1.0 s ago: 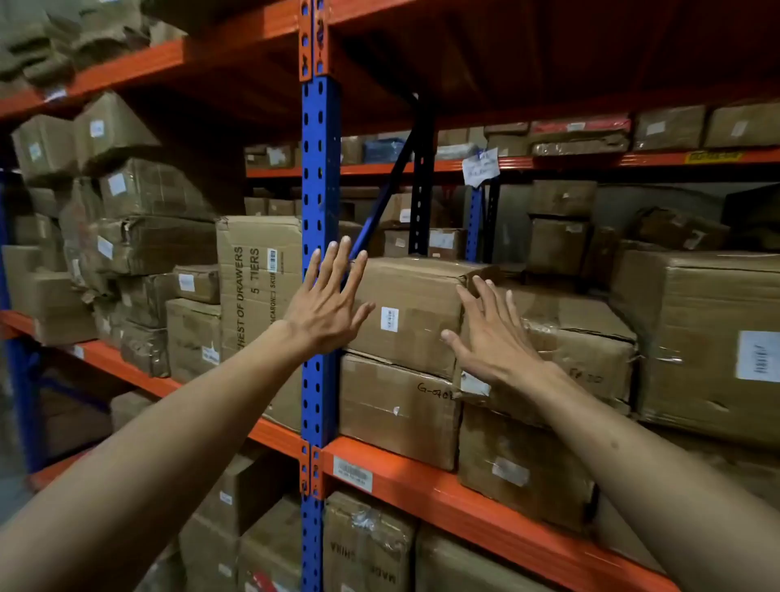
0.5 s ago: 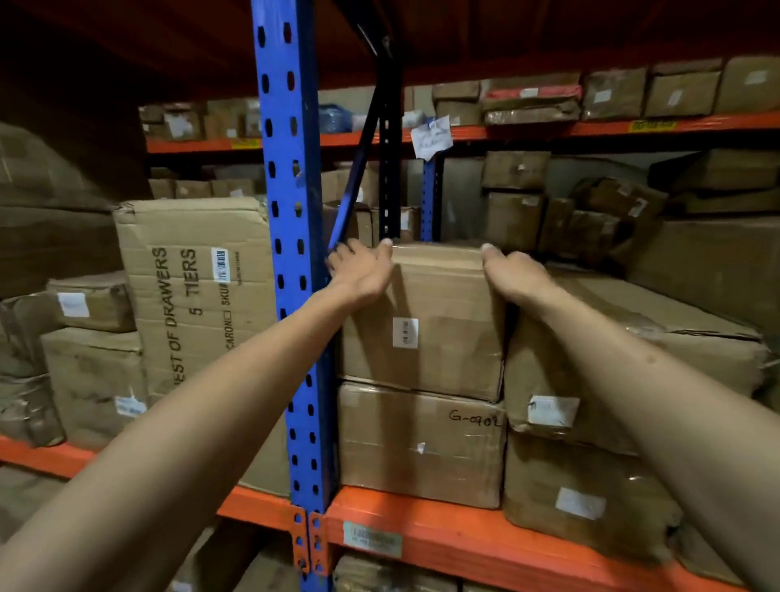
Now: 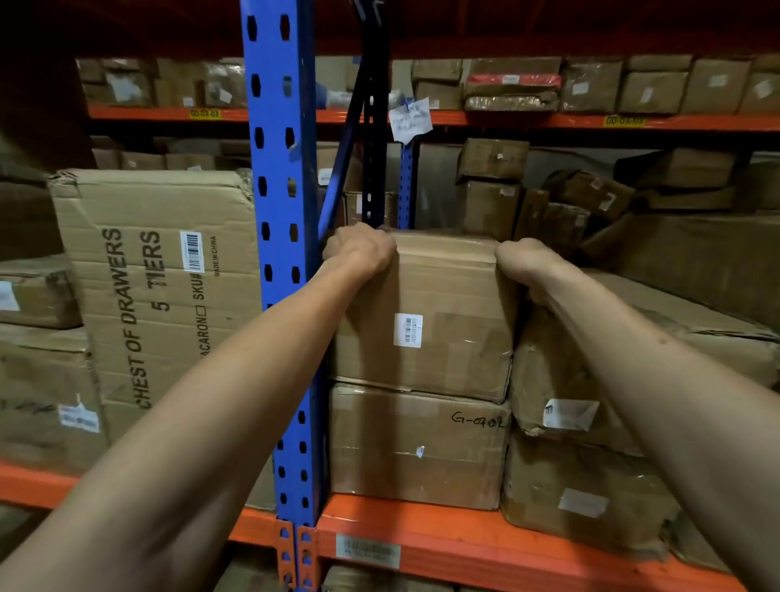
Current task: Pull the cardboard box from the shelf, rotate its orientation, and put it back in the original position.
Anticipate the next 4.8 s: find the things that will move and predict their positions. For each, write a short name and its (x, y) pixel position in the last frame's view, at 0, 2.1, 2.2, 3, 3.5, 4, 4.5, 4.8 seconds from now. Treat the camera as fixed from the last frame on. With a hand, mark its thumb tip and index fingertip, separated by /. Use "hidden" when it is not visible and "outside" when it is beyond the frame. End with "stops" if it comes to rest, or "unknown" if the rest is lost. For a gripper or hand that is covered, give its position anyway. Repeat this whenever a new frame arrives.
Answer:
brown cardboard box with barcode label: (420, 320) hidden (445, 376) (458, 415) (477, 470) (459, 590) hidden (495, 459)

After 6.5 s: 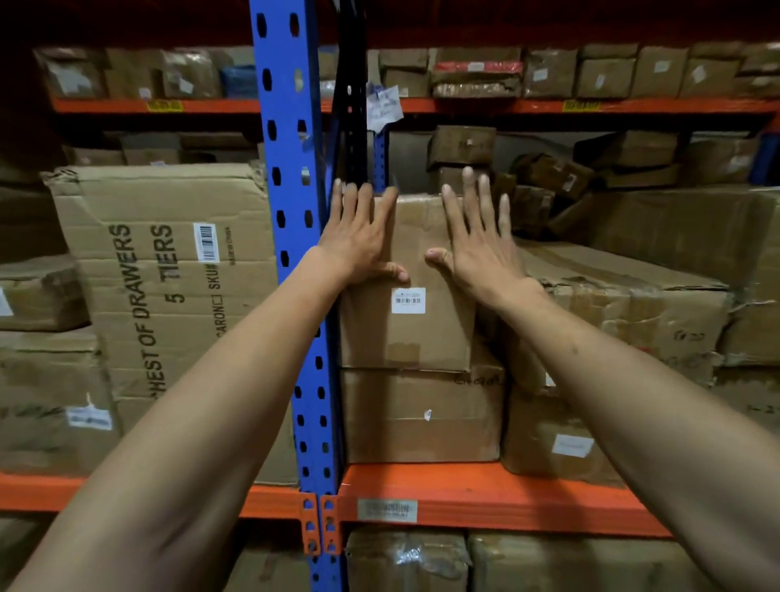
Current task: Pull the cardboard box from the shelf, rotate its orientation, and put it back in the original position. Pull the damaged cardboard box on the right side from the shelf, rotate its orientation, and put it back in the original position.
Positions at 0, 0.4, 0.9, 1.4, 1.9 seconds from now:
left hand: (408, 283)/(386, 185) (396, 290)/(386, 189) (448, 305)/(425, 198) (621, 276)/(559, 319) (612, 294)/(582, 331)
right hand: (424, 250)/(452, 182) (426, 248)/(450, 190) (561, 214)/(587, 171) (680, 303)/(683, 277) (713, 322)/(696, 296)

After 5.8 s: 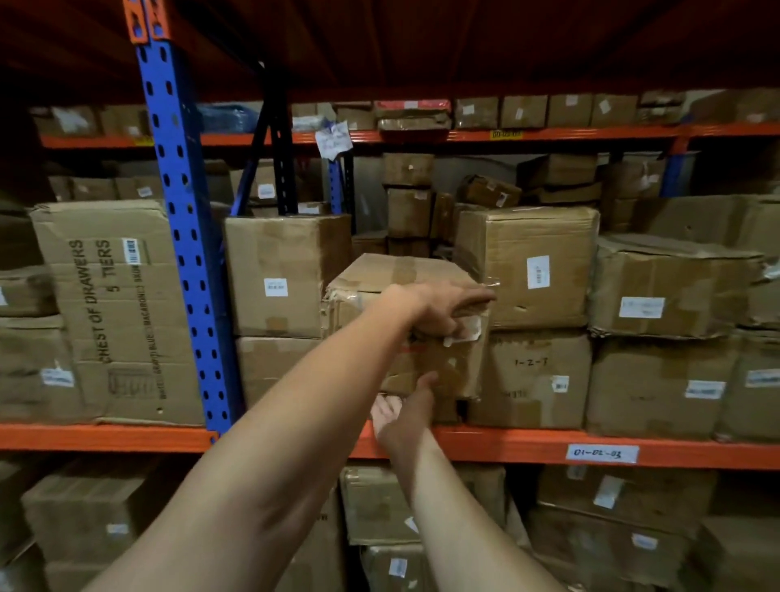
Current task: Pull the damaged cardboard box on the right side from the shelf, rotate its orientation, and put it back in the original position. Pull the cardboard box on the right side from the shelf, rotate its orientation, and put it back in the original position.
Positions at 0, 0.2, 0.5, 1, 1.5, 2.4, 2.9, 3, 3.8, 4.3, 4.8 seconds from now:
damaged taped cardboard box with red mark: (408, 332) (396, 325) (393, 333) (391, 311) (388, 303) (388, 294) (394, 296) stops
square-ended cardboard box with white label: (530, 266) (530, 266) (530, 266) (530, 266) (530, 266) (530, 266) (530, 266) (531, 268) (538, 273) (551, 287) (564, 286)
left hand: (453, 327)/(492, 291) (446, 327)/(463, 286) (388, 339)/(388, 285) (362, 317)/(376, 271) (364, 304)/(368, 264) (372, 308)/(370, 258) (490, 256)/(486, 289) (497, 251)/(494, 286) (514, 276)/(489, 291) (542, 274)/(495, 303) (561, 285)/(573, 188)

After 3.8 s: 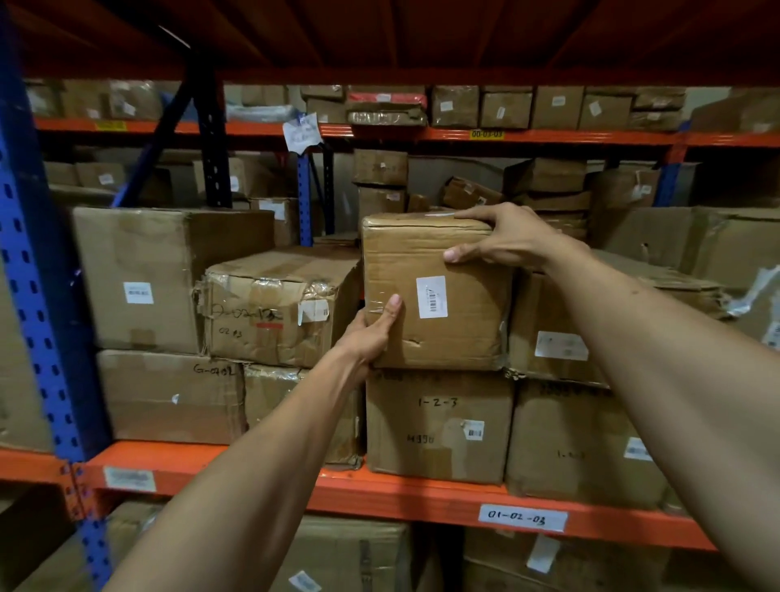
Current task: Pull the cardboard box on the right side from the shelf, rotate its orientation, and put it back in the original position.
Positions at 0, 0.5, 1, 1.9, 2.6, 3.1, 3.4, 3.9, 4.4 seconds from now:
square-ended cardboard box with white label: (435, 293) (411, 318) (424, 319) (367, 308) (427, 310) (401, 344) (396, 337) (397, 305) (398, 294)
left hand: (401, 296)/(384, 311) (386, 301)/(354, 332) (416, 317)/(440, 183) (293, 193)/(320, 244) (305, 245)/(361, 280) (312, 261)/(319, 257) (379, 300)/(354, 229) (359, 344)/(373, 228) (364, 327)/(377, 226)
right hand: (440, 253)/(451, 213) (420, 257)/(460, 199) (577, 368)/(505, 393) (496, 287)/(453, 309) (520, 217)/(501, 253) (449, 251)/(515, 225) (412, 311)/(456, 243) (413, 349)/(436, 245) (411, 333)/(430, 240)

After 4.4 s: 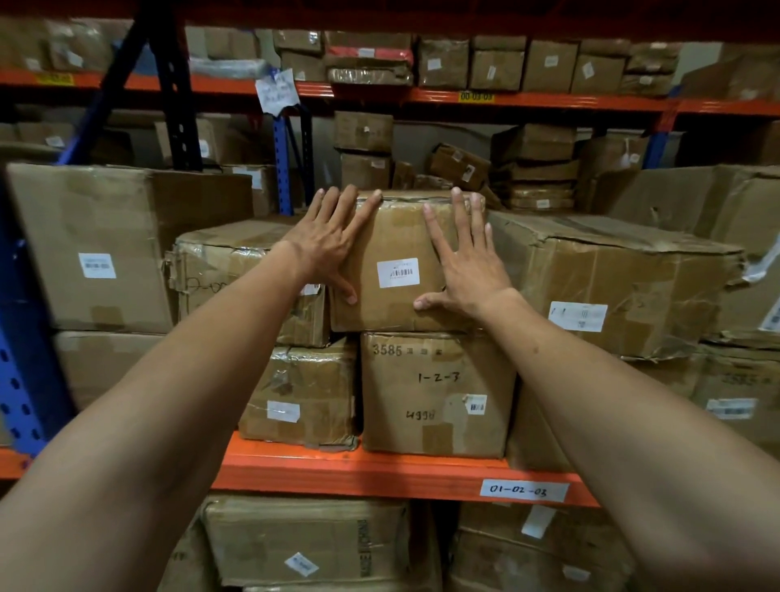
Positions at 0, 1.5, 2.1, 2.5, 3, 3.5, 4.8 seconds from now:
flat cardboard box with brown tape and wide label: (615, 287) (631, 293) (640, 300) (733, 348) (731, 366) (747, 309) (684, 301)
left hand: (361, 300)/(374, 186) (604, 226)/(507, 245) (628, 273)/(568, 235) (733, 303)/(639, 245) outside/(716, 219) outside (723, 301)/outside
right hand: (412, 306)/(434, 202) (687, 312)/(760, 245) (685, 319)/(757, 256) outside outside/(703, 417) outside/(765, 315) (774, 398)/(749, 362)

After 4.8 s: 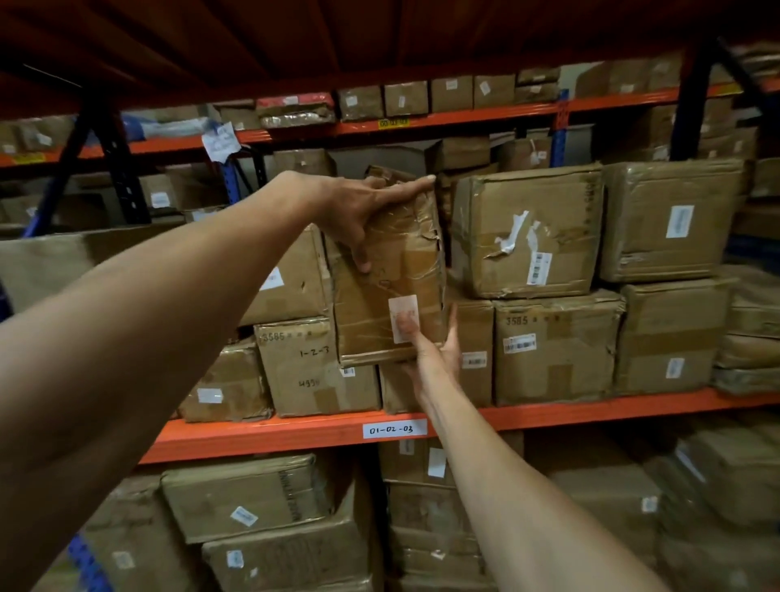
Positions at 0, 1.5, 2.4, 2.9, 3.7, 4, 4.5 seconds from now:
cardboard box marked 3585 with torn labels: (530, 232) (530, 232) (530, 232) (530, 232) (529, 234) (536, 237) (557, 246)
left hand: (366, 268)/(426, 175) (361, 286)/(351, 245) (363, 286)/(348, 232) (458, 255)/(434, 201) (518, 193)/(474, 203) (524, 192)/(479, 203) (535, 197)/(473, 181)
right hand: (393, 315)/(446, 303) (413, 271)/(413, 234) (420, 264)/(423, 224) (551, 234)/(575, 204) (573, 212)/(584, 218) (581, 215)/(591, 220) (623, 217)/(627, 225)

